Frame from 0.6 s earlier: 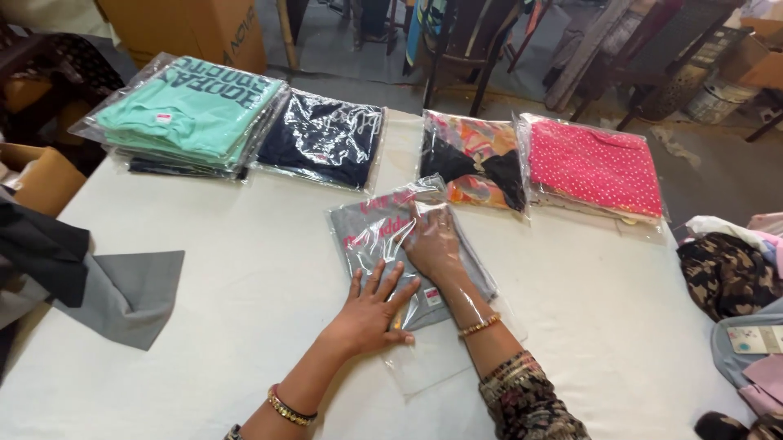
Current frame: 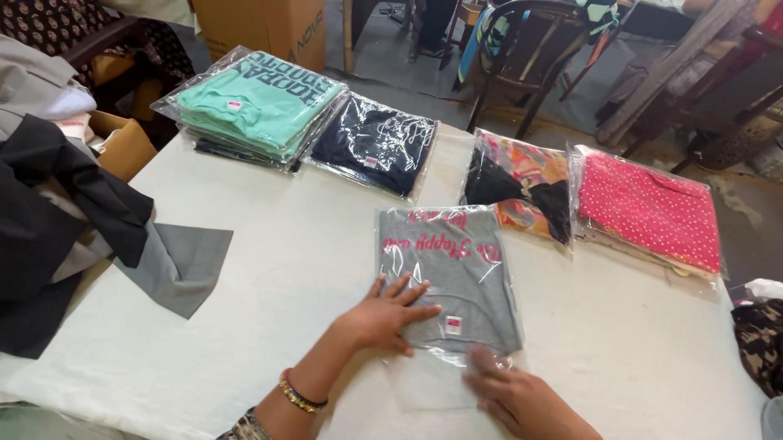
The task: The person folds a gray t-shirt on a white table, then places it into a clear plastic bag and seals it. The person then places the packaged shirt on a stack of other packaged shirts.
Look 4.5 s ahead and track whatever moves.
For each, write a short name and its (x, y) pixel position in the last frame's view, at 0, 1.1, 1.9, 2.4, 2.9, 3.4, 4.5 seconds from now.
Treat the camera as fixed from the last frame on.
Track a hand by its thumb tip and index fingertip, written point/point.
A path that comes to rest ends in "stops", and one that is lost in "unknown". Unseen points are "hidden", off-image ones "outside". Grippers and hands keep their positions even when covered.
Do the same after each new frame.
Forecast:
gray t-shirt in clear plastic bag: (447, 281) (449, 279) (445, 278) (438, 297) stops
left hand: (408, 357)/(438, 308) (379, 359)/(390, 354) (374, 343)/(379, 311) (354, 346)/(369, 341) (443, 304)/(449, 265) (443, 310)/(445, 272) (441, 275)/(439, 242)
right hand: (489, 389)/(476, 362) (519, 380)/(521, 370) (518, 367)/(516, 336) (522, 380)/(518, 378) (431, 346)/(440, 299) (430, 349)/(437, 304) (442, 287)/(453, 247)

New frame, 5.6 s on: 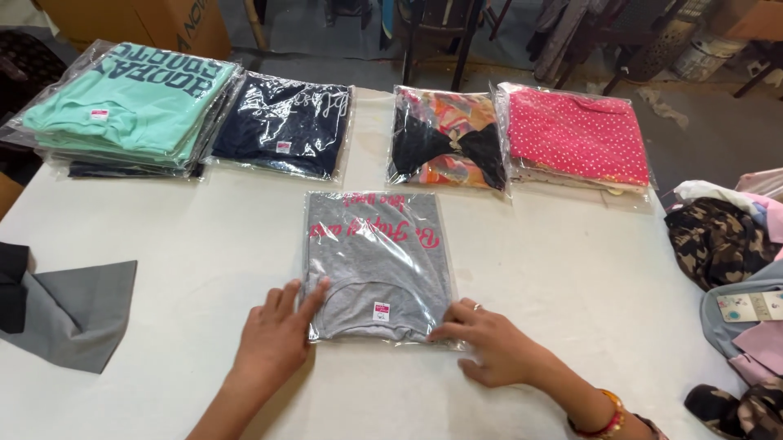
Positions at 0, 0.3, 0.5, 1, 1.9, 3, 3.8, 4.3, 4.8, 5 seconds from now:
gray t-shirt in clear plastic bag: (377, 265) (377, 264) (376, 266) (377, 270) (373, 262) (285, 108) (298, 97) (132, 30) (129, 82) (133, 81)
left hand: (299, 329)/(333, 280) (288, 332)/(293, 265) (303, 309)/(297, 267) (321, 349)/(317, 279) (297, 312)/(300, 309) (229, 145)/(230, 142) (260, 97)/(246, 67) (97, 75)/(60, 32) (108, 123)/(66, 113) (119, 123)/(77, 114)
right hand: (465, 353)/(433, 331) (450, 330)/(455, 284) (450, 343)/(450, 279) (458, 352)/(435, 313) (461, 317)/(460, 307) (340, 159)/(331, 149) (327, 128)/(336, 104) (191, 114)/(202, 84) (177, 135)/(193, 116) (186, 130)/(200, 109)

